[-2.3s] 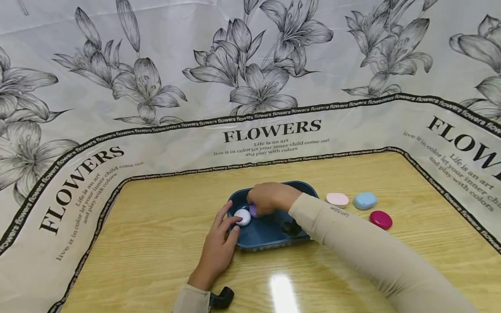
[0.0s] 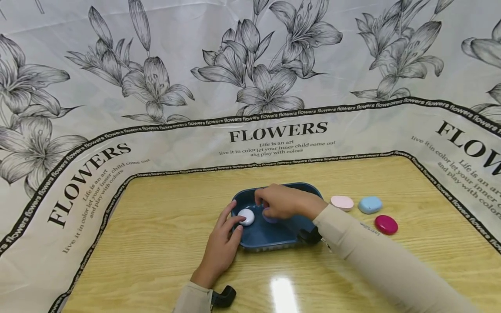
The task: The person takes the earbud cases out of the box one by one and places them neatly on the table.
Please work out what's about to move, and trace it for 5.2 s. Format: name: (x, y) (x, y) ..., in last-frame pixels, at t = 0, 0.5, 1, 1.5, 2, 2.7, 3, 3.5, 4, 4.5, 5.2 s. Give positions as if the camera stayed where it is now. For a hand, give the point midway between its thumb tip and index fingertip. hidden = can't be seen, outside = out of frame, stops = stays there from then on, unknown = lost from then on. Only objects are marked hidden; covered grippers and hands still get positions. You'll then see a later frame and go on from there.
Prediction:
purple earbud case: (270, 215) (273, 209) (278, 206) (283, 202) (294, 202) (307, 202) (314, 202) (330, 200) (344, 203) (354, 209) (357, 214)
right hand: (267, 208) (271, 205) (279, 201) (287, 195) (302, 195) (313, 196) (319, 196) (337, 194) (352, 196) (362, 201) (363, 207)

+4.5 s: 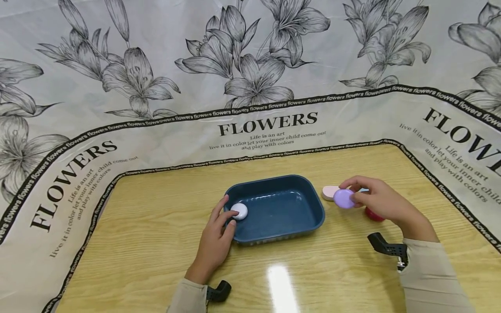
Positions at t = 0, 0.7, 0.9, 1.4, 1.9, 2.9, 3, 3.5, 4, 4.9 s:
purple earbud case: (344, 199) (347, 204) (348, 204) (343, 210) stops
right hand: (353, 192) (354, 197) (353, 197) (347, 203) (347, 204) (350, 202) (350, 200) (350, 186) (323, 182) (282, 187)

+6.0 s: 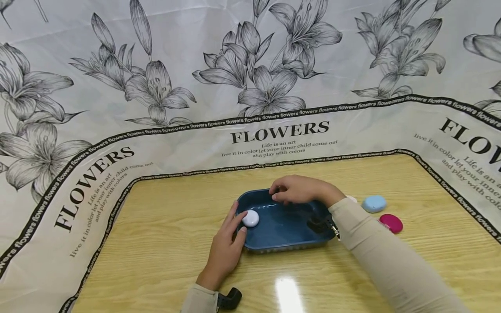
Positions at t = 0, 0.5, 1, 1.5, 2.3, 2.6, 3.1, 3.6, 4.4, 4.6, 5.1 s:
right hand: (279, 196) (270, 202) (264, 206) (259, 211) (257, 217) (257, 216) (257, 217) (259, 219) (261, 216) (262, 215) (264, 213)

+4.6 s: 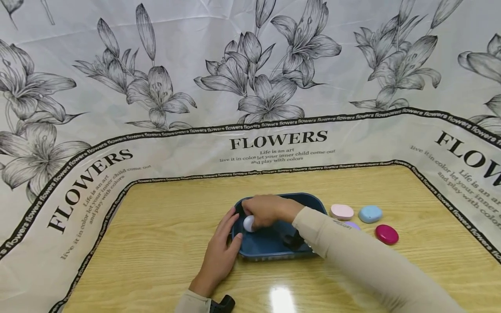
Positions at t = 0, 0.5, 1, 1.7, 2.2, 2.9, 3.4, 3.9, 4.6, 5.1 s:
white earbud case: (250, 223) (254, 220) (255, 220) (257, 210) (262, 209) (268, 207) (277, 208) (285, 207) (301, 205) (324, 209)
right hand: (259, 221) (261, 219) (262, 218) (262, 208) (266, 208) (271, 205) (279, 203) (289, 204) (305, 201) (328, 204)

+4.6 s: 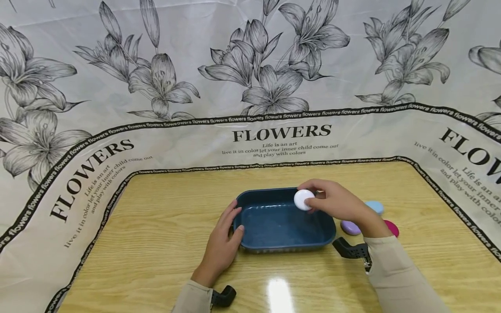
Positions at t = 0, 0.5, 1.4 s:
white earbud case: (305, 200) (327, 204) (358, 245)
right hand: (308, 196) (331, 199) (363, 239)

